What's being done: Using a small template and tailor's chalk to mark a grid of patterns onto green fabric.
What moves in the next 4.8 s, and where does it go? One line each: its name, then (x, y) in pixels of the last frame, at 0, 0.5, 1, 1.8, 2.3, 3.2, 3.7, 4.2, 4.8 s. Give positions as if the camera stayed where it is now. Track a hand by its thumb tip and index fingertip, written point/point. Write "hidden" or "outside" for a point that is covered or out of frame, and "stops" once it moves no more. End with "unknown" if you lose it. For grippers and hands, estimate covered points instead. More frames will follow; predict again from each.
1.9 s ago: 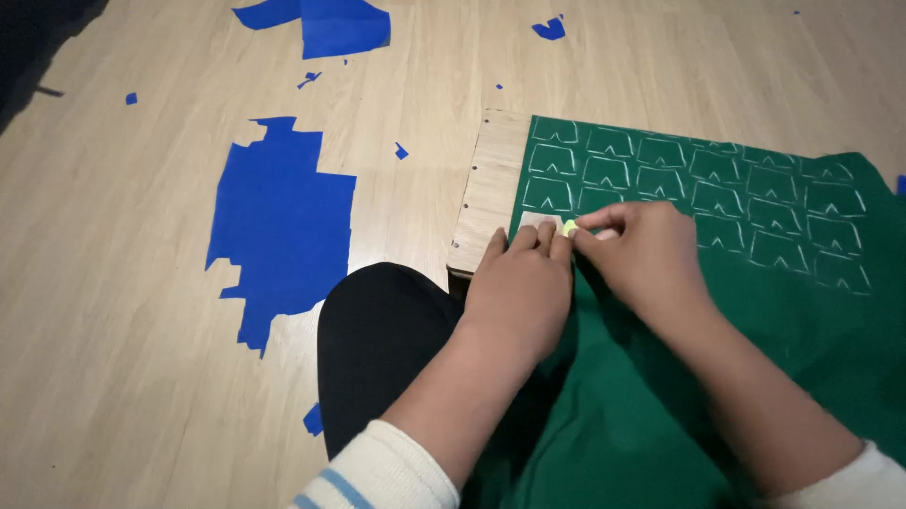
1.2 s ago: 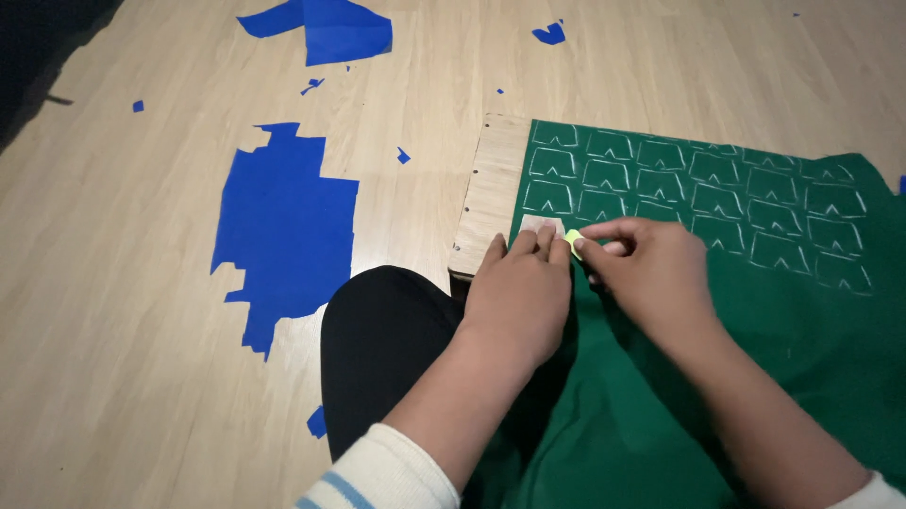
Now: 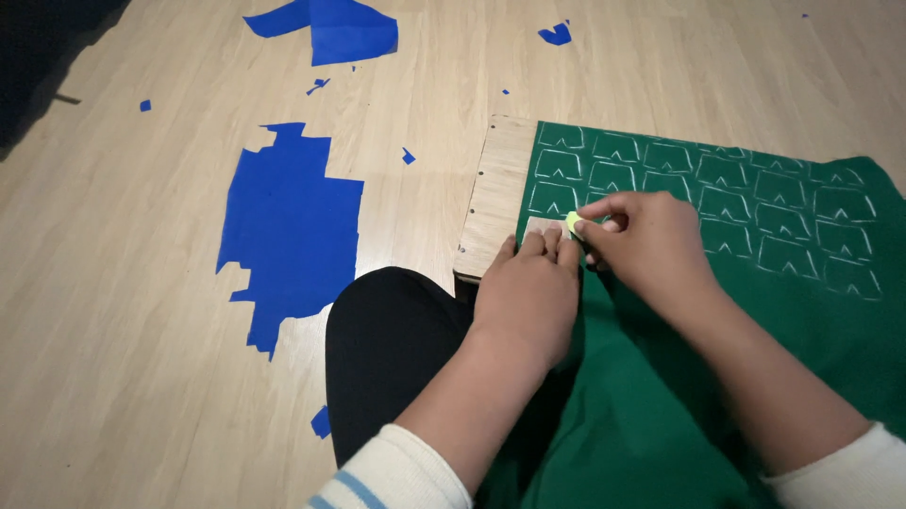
yellow-green tailor's chalk: (575, 222) (584, 224) (567, 214) (541, 210) (558, 212) (541, 209) (539, 210) (535, 211) (529, 214)
right hand: (588, 231)/(584, 215) (592, 240)/(586, 219) (582, 219)/(573, 204) (554, 210)/(544, 202) (577, 215)/(562, 206) (557, 213)/(546, 206) (555, 212)/(543, 206) (553, 201)/(542, 203) (542, 201)/(535, 206)

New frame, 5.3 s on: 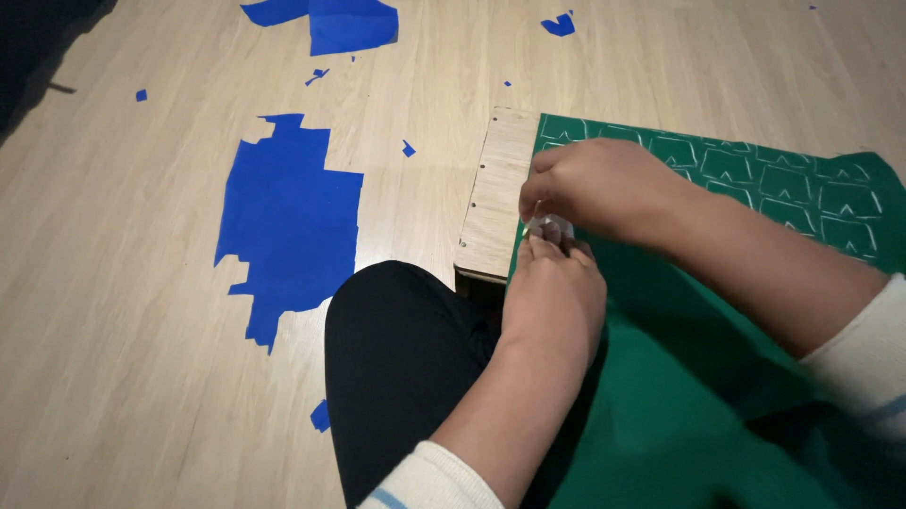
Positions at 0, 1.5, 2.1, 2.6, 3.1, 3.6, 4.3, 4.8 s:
yellow-green tailor's chalk: (528, 226) (538, 187) (582, 228) (575, 236) (571, 244) (567, 246) (581, 245) (567, 237)
left hand: (566, 292)/(568, 247) (567, 280)/(564, 240) (531, 230)/(554, 244) (539, 230)/(557, 233) (541, 237)/(557, 233) (525, 233)/(558, 236) (527, 239)/(559, 238) (539, 238)/(556, 232)
right hand: (540, 209)/(533, 215) (563, 176)/(547, 176) (601, 235)/(594, 219) (592, 242)/(587, 227) (595, 253)/(585, 245) (588, 267)/(578, 247) (601, 264)/(592, 245) (580, 247)/(578, 234)

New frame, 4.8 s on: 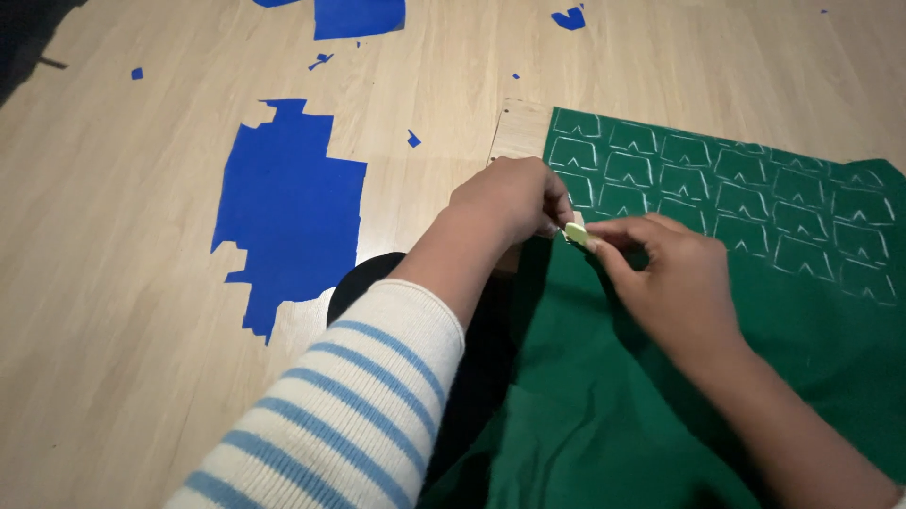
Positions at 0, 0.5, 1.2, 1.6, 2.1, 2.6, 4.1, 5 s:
yellow-green tailor's chalk: (578, 235) (571, 240) (565, 229) (587, 215) (565, 228) (561, 231) (549, 236) (659, 230)
left hand: (548, 235)/(565, 230) (550, 229)/(553, 221) (541, 203)/(548, 207) (535, 182)/(550, 202) (537, 209)/(548, 201) (526, 203)/(548, 203) (550, 221)/(545, 199) (528, 199)/(546, 201)
right hand: (590, 245)/(589, 233) (581, 252)/(583, 240) (580, 243)/(576, 236) (596, 219)/(602, 212) (589, 231)/(580, 219) (599, 228)/(572, 222) (561, 252)/(557, 236) (672, 242)/(675, 231)

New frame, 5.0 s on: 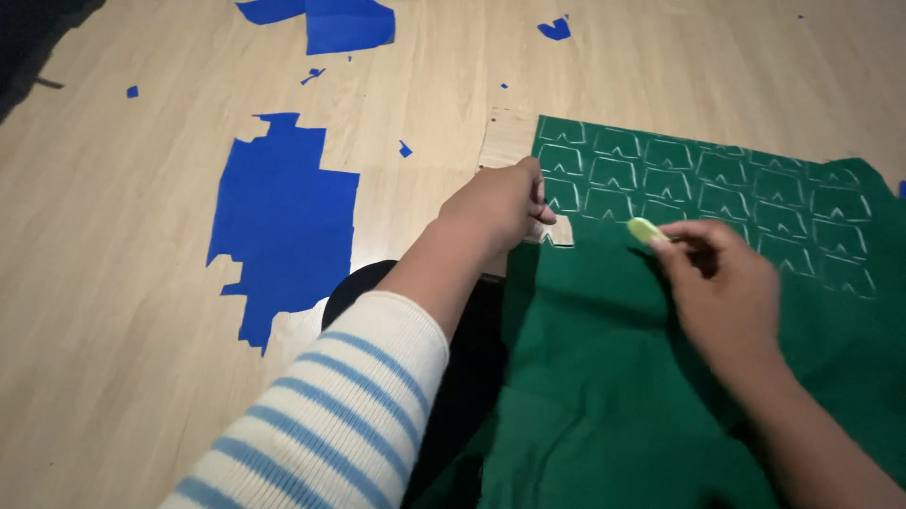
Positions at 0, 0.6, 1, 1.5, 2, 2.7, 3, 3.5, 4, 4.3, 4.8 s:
yellow-green tailor's chalk: (646, 232) (670, 238) (673, 238) (674, 237) (676, 227) (677, 224) (672, 228) (669, 234) (652, 243) (659, 249) (638, 256)
small beige notched template: (552, 230) (546, 225) (599, 234) (616, 235) (627, 235) (624, 241) (617, 243) (608, 246) stops
left hand: (518, 204)/(535, 206) (542, 293)/(558, 224) (596, 291)/(612, 241) (607, 292)/(630, 241) (635, 288)/(648, 244) (627, 303)/(631, 253) (622, 309)/(622, 257) (641, 315)/(614, 259) (648, 327)/(614, 260) (638, 324)/(615, 259) (615, 318)/(616, 257)
right hand: (658, 243)/(661, 232) (679, 251)/(682, 245) (684, 248)/(689, 236) (682, 250)/(686, 234) (687, 240)/(688, 228) (684, 233)/(686, 231) (676, 238)/(680, 234) (673, 243)/(680, 242) (655, 253)/(662, 256) (672, 262)/(676, 264) (651, 268)/(656, 263)

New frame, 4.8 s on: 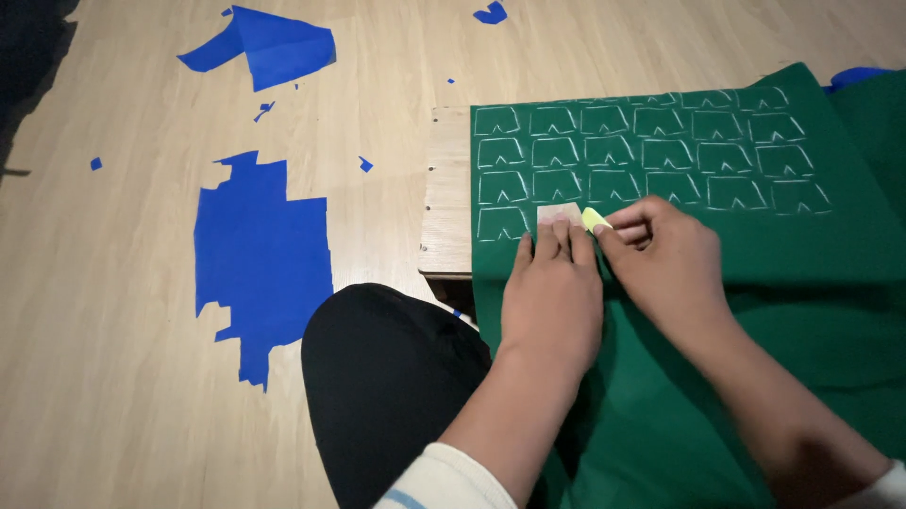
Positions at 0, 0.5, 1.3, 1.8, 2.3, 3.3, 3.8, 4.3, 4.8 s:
yellow-green tailor's chalk: (595, 222) (603, 225) (599, 226) (589, 208) (589, 208) (547, 194) (555, 189) (565, 195) (539, 209)
left hand: (584, 287)/(574, 227) (582, 313)/(571, 225) (569, 306)/(570, 230) (592, 301)/(584, 226) (574, 299)/(584, 219) (587, 268)/(582, 221) (597, 298)/(582, 218) (604, 260)/(582, 219) (604, 277)/(587, 225)
right hand: (609, 231)/(613, 225) (616, 240)/(620, 234) (612, 239)/(615, 234) (601, 216)/(608, 212) (598, 215)/(605, 215) (559, 193)/(556, 186) (568, 187)/(565, 184) (581, 191)/(571, 184) (551, 194)/(543, 196)

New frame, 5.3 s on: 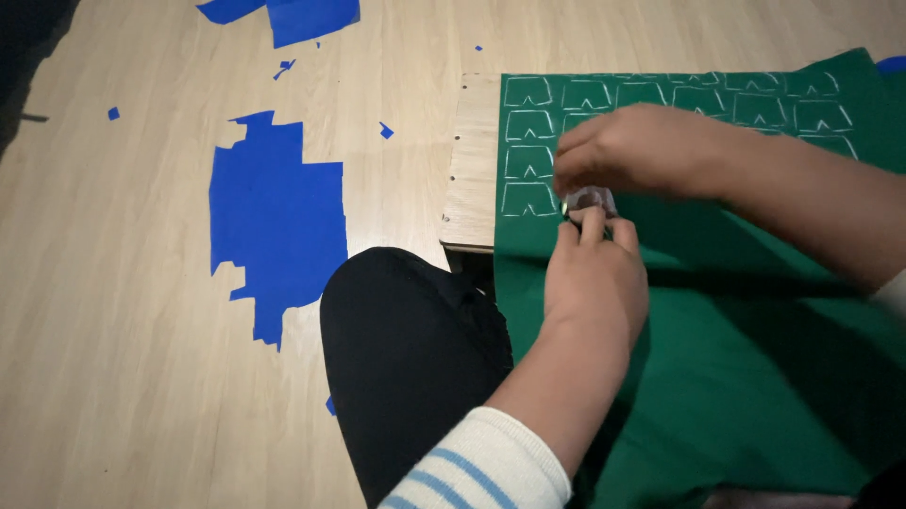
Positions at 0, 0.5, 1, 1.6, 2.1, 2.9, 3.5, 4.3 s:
yellow-green tailor's chalk: (565, 204) (567, 194) (562, 164) (664, 192) (614, 210) (614, 211) (621, 204) (594, 202)
left hand: (626, 270)/(608, 237) (625, 268)/(610, 214) (625, 262)/(613, 211) (565, 199)/(601, 218) (573, 197)/(603, 216) (577, 199)/(601, 214) (560, 185)/(588, 180) (570, 199)/(581, 172)
right hand: (584, 181)/(560, 187) (599, 179)/(564, 171) (597, 157)/(562, 145) (683, 205)/(676, 186) (646, 229)/(630, 205) (658, 226)/(633, 203) (633, 214)/(627, 188) (609, 215)/(603, 206)

